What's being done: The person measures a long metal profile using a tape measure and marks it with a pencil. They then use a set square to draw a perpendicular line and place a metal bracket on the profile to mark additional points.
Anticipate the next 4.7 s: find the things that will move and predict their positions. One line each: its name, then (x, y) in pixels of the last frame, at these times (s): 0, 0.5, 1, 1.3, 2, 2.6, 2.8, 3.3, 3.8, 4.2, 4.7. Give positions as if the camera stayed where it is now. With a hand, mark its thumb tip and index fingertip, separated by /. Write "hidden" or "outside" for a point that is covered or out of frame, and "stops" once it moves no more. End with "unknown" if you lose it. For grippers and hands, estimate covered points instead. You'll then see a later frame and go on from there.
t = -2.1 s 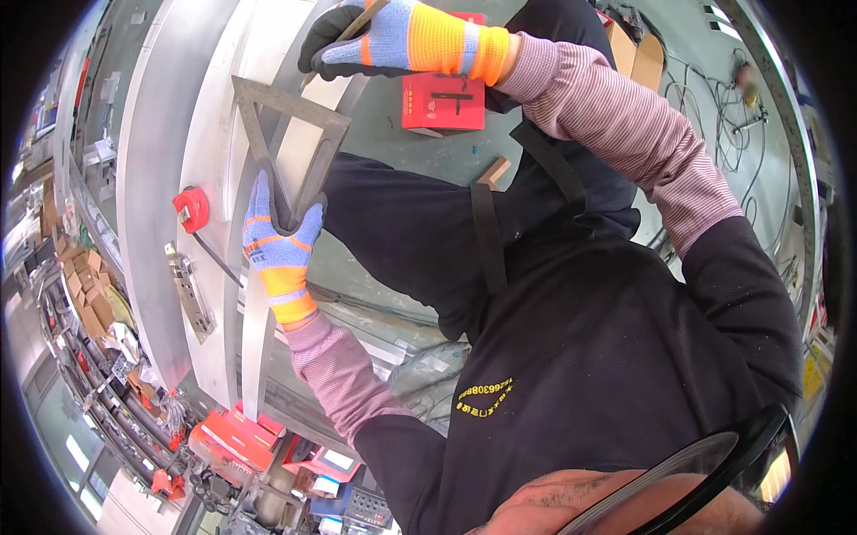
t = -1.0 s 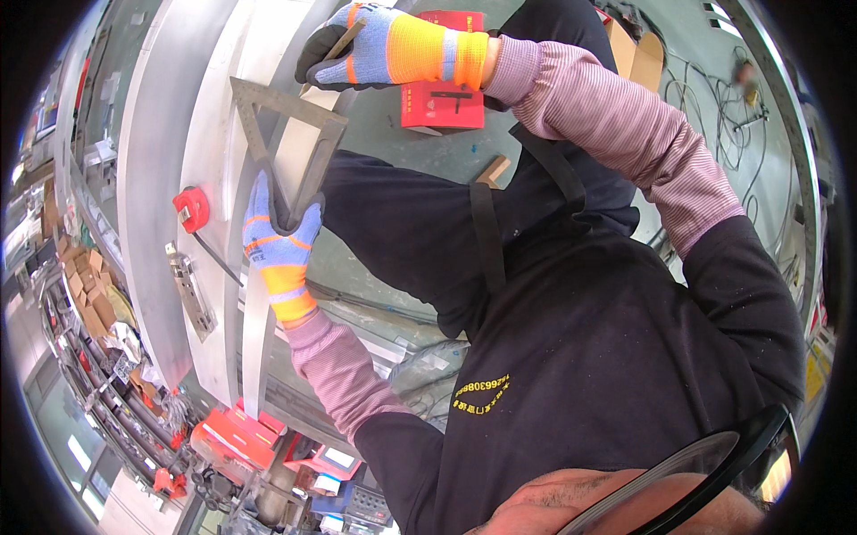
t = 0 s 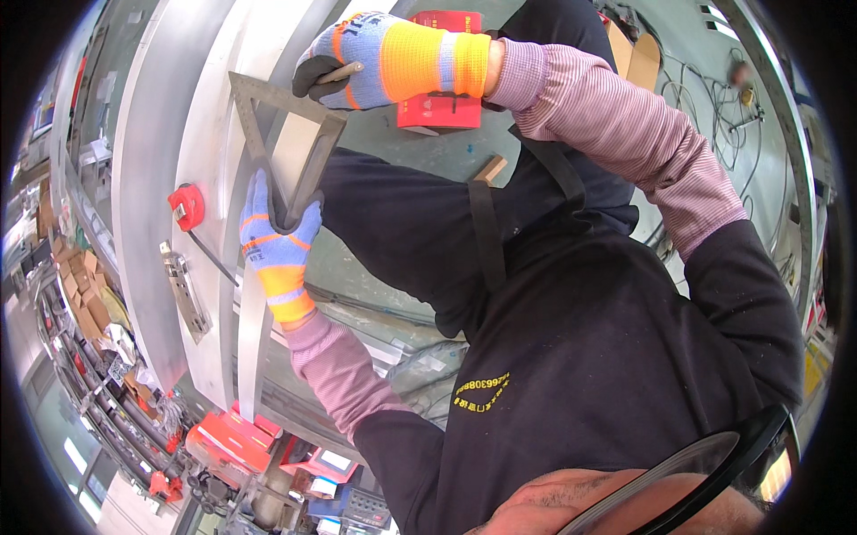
metal triangular set square: (284, 132) (284, 132) (285, 131) (285, 127) (286, 130) (281, 133) (219, 171) (234, 68) outside outside outside
wooden pencil: (335, 76) (345, 72) (368, 55) (341, 50) (345, 75) (430, 56) (483, 55) (475, 83) (467, 90) (460, 95) (470, 100)
left hand: (314, 204)/(261, 172) (314, 200)/(262, 166) (313, 198)/(262, 166) (314, 198)/(261, 165) (314, 200)/(262, 168) (309, 205)/(254, 178) (275, 218)/(214, 203) (252, 134)/(208, 111) (292, 30)/outside (272, 29)/outside (232, 79)/(212, 60)
right hand: (333, 89)/(324, 79) (338, 91)/(345, 64) (350, 78)/(356, 71) (320, 71)/(339, 43) (331, 95)/(328, 78) (418, 79)/(402, 66) (465, 68)/(447, 62) (464, 93)/(453, 84) (464, 102)/(453, 95) stops

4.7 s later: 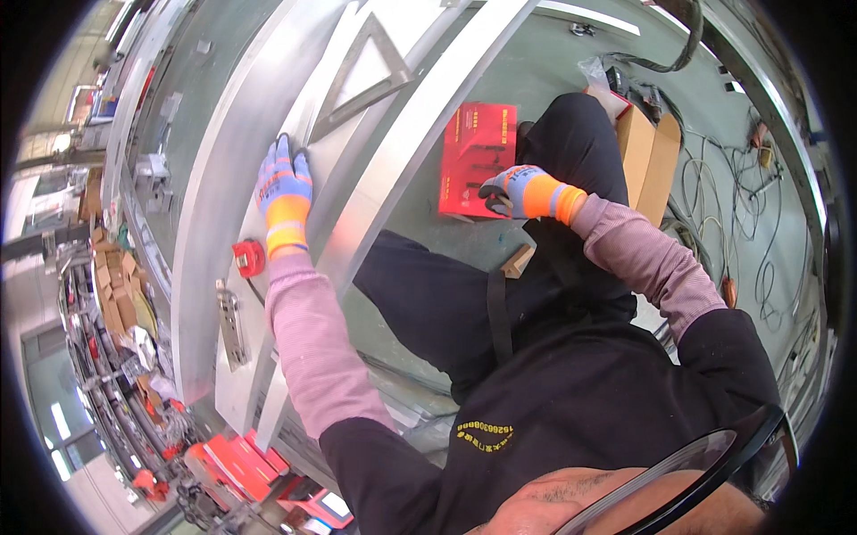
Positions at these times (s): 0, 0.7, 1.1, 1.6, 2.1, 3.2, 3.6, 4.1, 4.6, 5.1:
wooden pencil: (498, 199) (488, 195) (495, 189) (499, 250) (489, 223) (385, 112) (389, 133) (386, 137) (388, 144) (389, 144)
red tape measure: (248, 258) (248, 258) (249, 270) (488, 300) (510, 310) (471, 260) (478, 257) stops
left hand: (298, 156)/(281, 135) (290, 164)/(269, 149) (261, 255)/(220, 248) (528, 309)/(436, 263) (492, 283)/(492, 255) (430, 248)/(452, 237) (425, 246)/(454, 235) (429, 245)/(457, 236) (424, 244)/(453, 233) (423, 240)/(453, 230)
right hand: (492, 207)/(484, 196) (500, 201)/(485, 186) (488, 211)/(468, 198) (503, 288)/(480, 268) (505, 266)/(481, 250) (364, 150)/(354, 143) (364, 172)/(360, 160) (366, 177)/(370, 165) (370, 181)/(370, 165) (370, 184)/(367, 168)

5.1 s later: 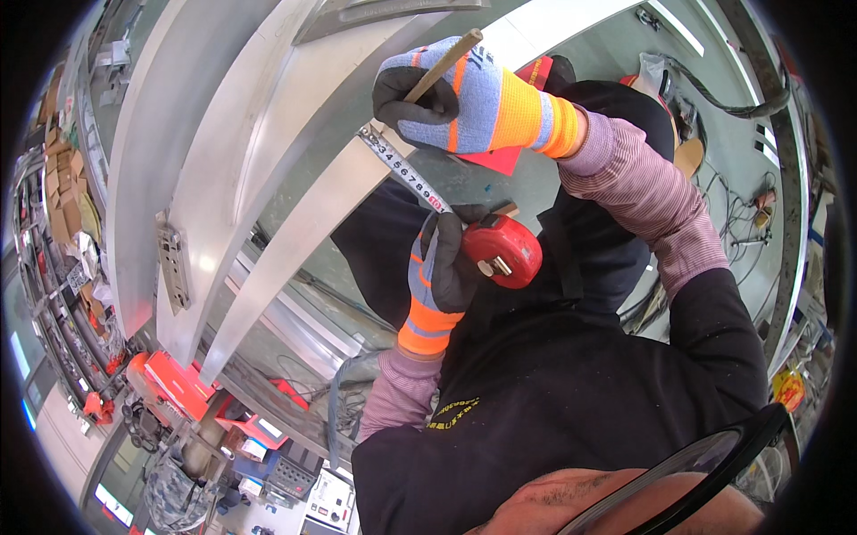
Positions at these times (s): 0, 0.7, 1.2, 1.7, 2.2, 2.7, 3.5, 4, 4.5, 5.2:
wooden pencil: (431, 79) (431, 79) (428, 81) (447, 85) (445, 87) (443, 89) (443, 93) (466, 68) (508, 37) (558, 6)
red tape measure: (502, 251) (503, 252) (501, 252) (505, 250) (505, 249) (504, 249) (502, 248) (502, 247) (541, 222) (593, 182)
left hand: (440, 219)/(477, 212) (440, 222)/(478, 212) (439, 221)/(476, 212) (441, 220)/(479, 213) (442, 218)/(481, 212) (440, 219)/(480, 213) (441, 218)/(477, 211) (443, 222)/(475, 212) (487, 183)/(509, 173) (537, 139)/(566, 136)
right hand: (389, 129)/(388, 102) (397, 132)/(388, 101) (398, 128)/(389, 102) (412, 127)/(400, 114) (414, 129)/(405, 115) (412, 128)/(405, 113) (412, 132)/(416, 124) (413, 107)/(403, 95) outside (515, 38)/(513, 22)

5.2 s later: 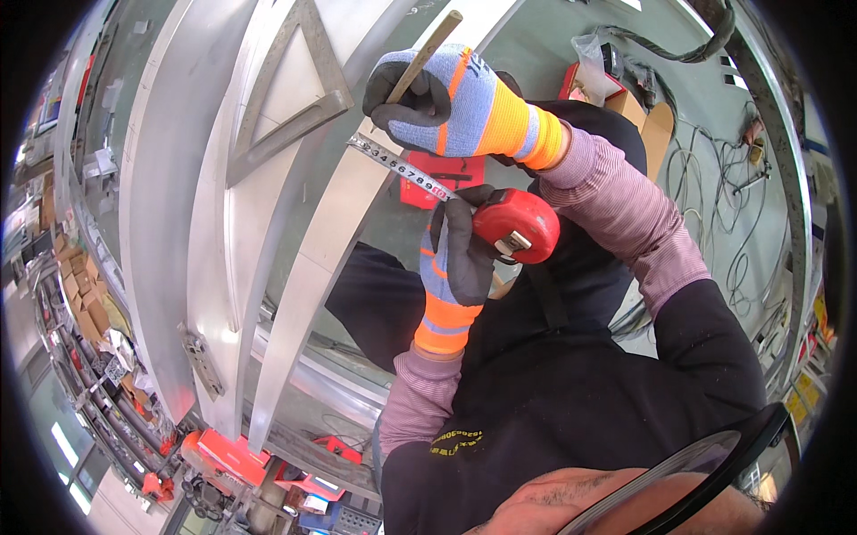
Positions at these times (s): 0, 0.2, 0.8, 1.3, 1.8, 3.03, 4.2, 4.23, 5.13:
right hand: (387, 122)/(380, 106) (383, 125)/(380, 107) (384, 122)/(379, 106) (383, 129)/(383, 107) (382, 131)/(381, 109) (386, 129)/(382, 106) (409, 125)/(399, 115) (409, 125)/(398, 115) (396, 134)/(392, 110)

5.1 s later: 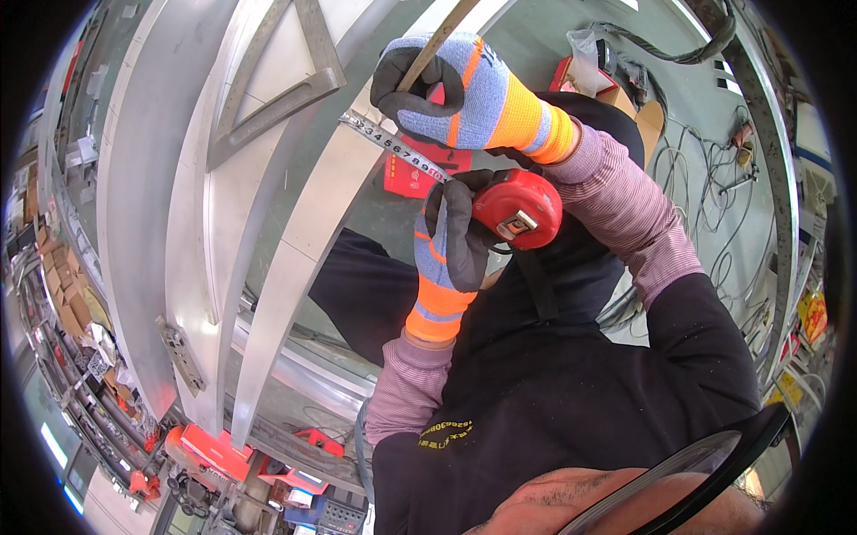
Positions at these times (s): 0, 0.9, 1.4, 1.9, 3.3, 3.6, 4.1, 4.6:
wooden pencil: (428, 52) (430, 53) (446, 43) (528, 17) outside outside (451, 20) (447, 24)
red tape measure: (517, 210) (518, 210) (515, 210) (297, 351) (184, 327) stops
thin aluminum strip: (206, 170) (206, 170) (206, 170) (206, 170) (206, 80) (327, 102) (321, 128) (320, 129)
left hand: (449, 190)/(485, 179) (447, 189)/(487, 183) (457, 196)/(482, 180) (230, 356)/(235, 305) (188, 216)/(175, 212) (257, 260)/(240, 238) (271, 252)/(260, 227) (273, 246)/(260, 222)
right hand: (390, 118)/(386, 93) (395, 109)/(388, 97) (402, 91)/(390, 79) outside outside outside (422, 35)/outside (412, 32)/outside

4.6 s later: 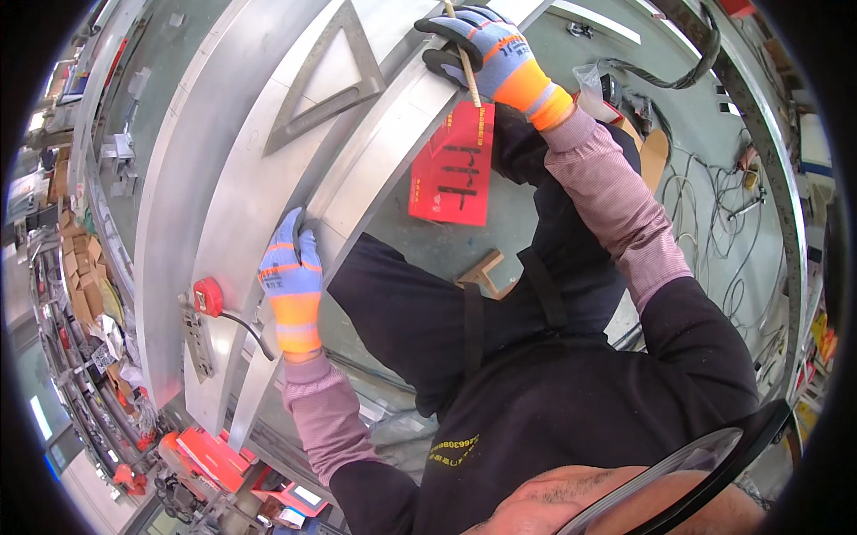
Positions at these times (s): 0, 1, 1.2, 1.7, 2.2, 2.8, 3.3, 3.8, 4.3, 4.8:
wooden pencil: (463, 53) (451, 74) (453, 75) (468, 84) (465, 91) (466, 88) (459, 89) stops
thin aluminum strip: (360, 132) (358, 152) (359, 153) (357, 150) (355, 153) stops
right hand: (437, 59)/(422, 23) (439, 91)/(416, 69) (438, 89)/(419, 70) (442, 88)/(422, 70) (438, 85)/(421, 69) (436, 82)/(417, 66) stops

